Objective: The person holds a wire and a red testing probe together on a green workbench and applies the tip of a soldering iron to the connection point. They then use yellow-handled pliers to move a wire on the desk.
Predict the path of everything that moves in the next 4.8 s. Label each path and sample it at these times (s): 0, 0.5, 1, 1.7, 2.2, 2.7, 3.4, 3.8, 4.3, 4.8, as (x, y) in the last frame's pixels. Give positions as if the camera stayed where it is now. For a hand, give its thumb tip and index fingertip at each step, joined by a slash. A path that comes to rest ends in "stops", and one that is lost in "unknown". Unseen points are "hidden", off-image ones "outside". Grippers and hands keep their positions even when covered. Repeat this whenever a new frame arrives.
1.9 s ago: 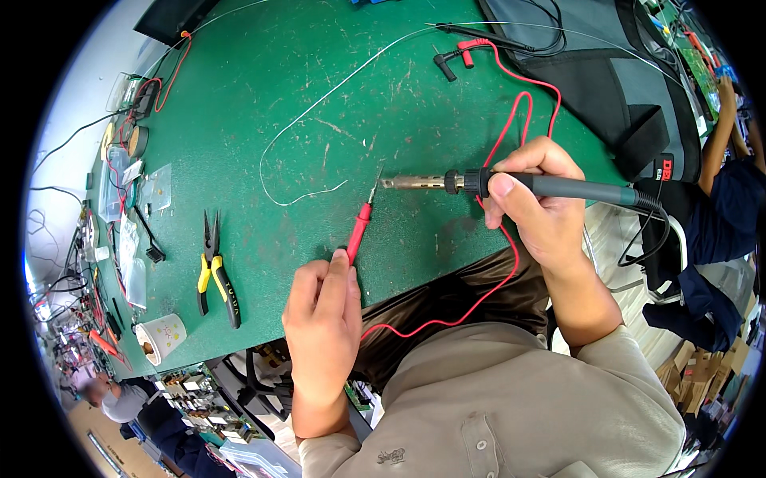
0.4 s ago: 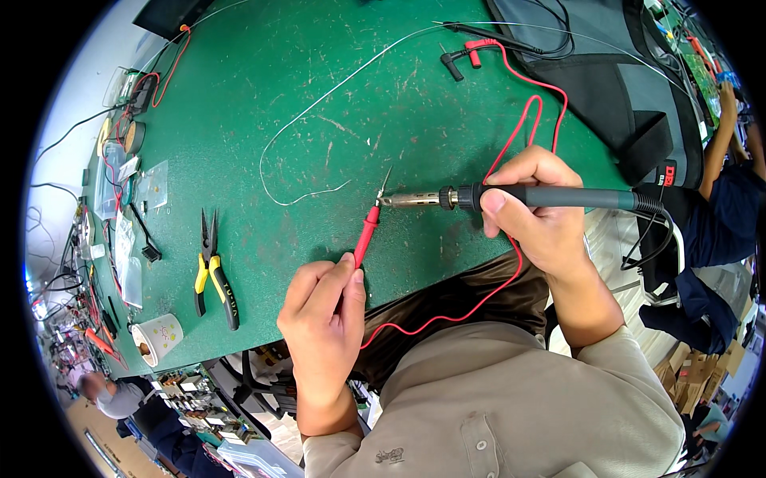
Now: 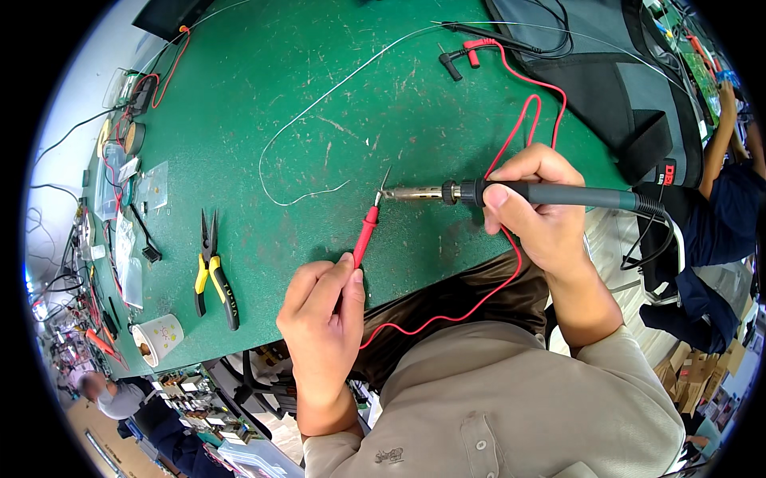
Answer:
right hand: (485, 190)/(502, 189) (497, 181)/(511, 178) (507, 179)/(516, 177) (505, 183)/(516, 179) (488, 192)/(503, 185) (475, 202)/(490, 190) (484, 190)/(496, 180) (495, 182)/(506, 174) (499, 183)/(509, 175) unknown

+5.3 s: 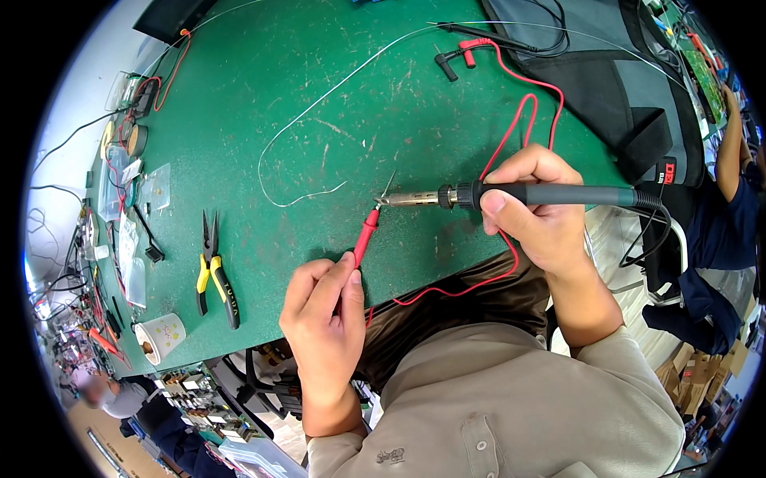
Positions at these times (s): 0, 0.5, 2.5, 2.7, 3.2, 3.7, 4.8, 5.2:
right hand: (482, 197)/(497, 191) (478, 201)/(493, 194) (479, 195)/(496, 189) (491, 185)/(505, 179) (489, 186)/(503, 180) (496, 183)/(508, 175) (496, 195)/(511, 192) (493, 201)/(510, 196)

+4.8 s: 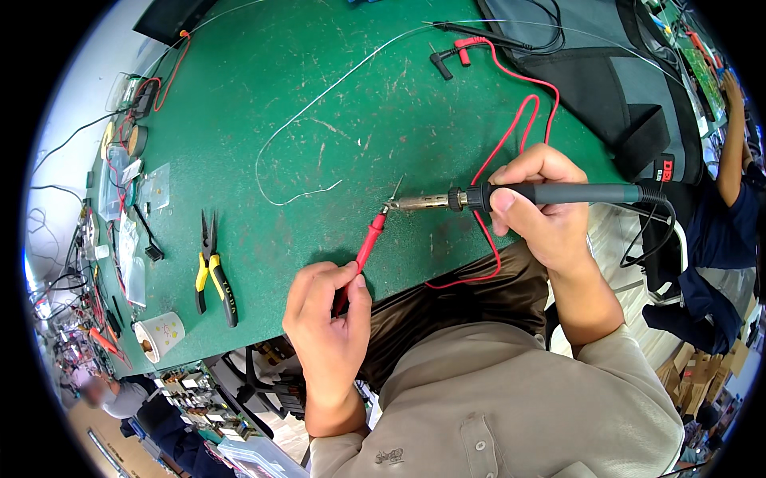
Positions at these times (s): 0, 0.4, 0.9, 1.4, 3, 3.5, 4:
right hand: (491, 193)/(506, 190) (487, 199)/(505, 194) (484, 196)/(501, 195) (501, 181)/(514, 180) (481, 201)/(498, 196) (481, 197)/(498, 196) (497, 182)/(508, 180)

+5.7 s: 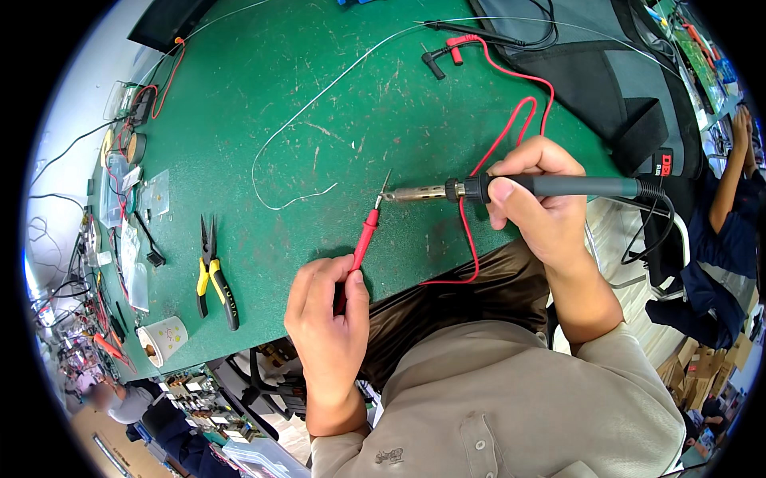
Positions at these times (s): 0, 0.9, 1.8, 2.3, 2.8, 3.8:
red test probe with lead: (365, 237) (371, 239) (374, 239) (348, 232) (317, 220) (365, 247)
grey-handled soldering iron: (515, 186) (519, 181) (523, 177) (534, 168) (534, 165) (522, 181)
left hand: (352, 275)/(347, 263) (355, 280)/(354, 270) (358, 281)/(356, 267) (346, 265)/(339, 259) (330, 254)/(320, 250) (361, 287)/(359, 283)
right hand: (489, 182)/(503, 180) (499, 175)/(510, 172) (515, 170)/(524, 166) (537, 161)/(541, 160) (542, 159)/(542, 155) (521, 175)/(527, 169)

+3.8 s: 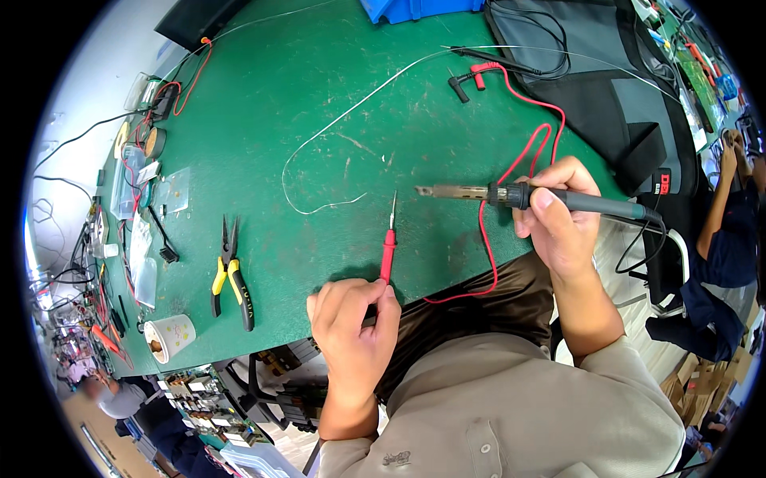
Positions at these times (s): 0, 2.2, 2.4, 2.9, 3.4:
grey-handled soldering iron: (536, 197) (521, 202) stops
left hand: (381, 293)/(381, 288) (387, 294)/(382, 279) (381, 291)/(375, 277) (374, 289)/(368, 272) (373, 289)/(365, 278)
right hand: (536, 192)/(541, 187) (502, 201)/(511, 196) unknown

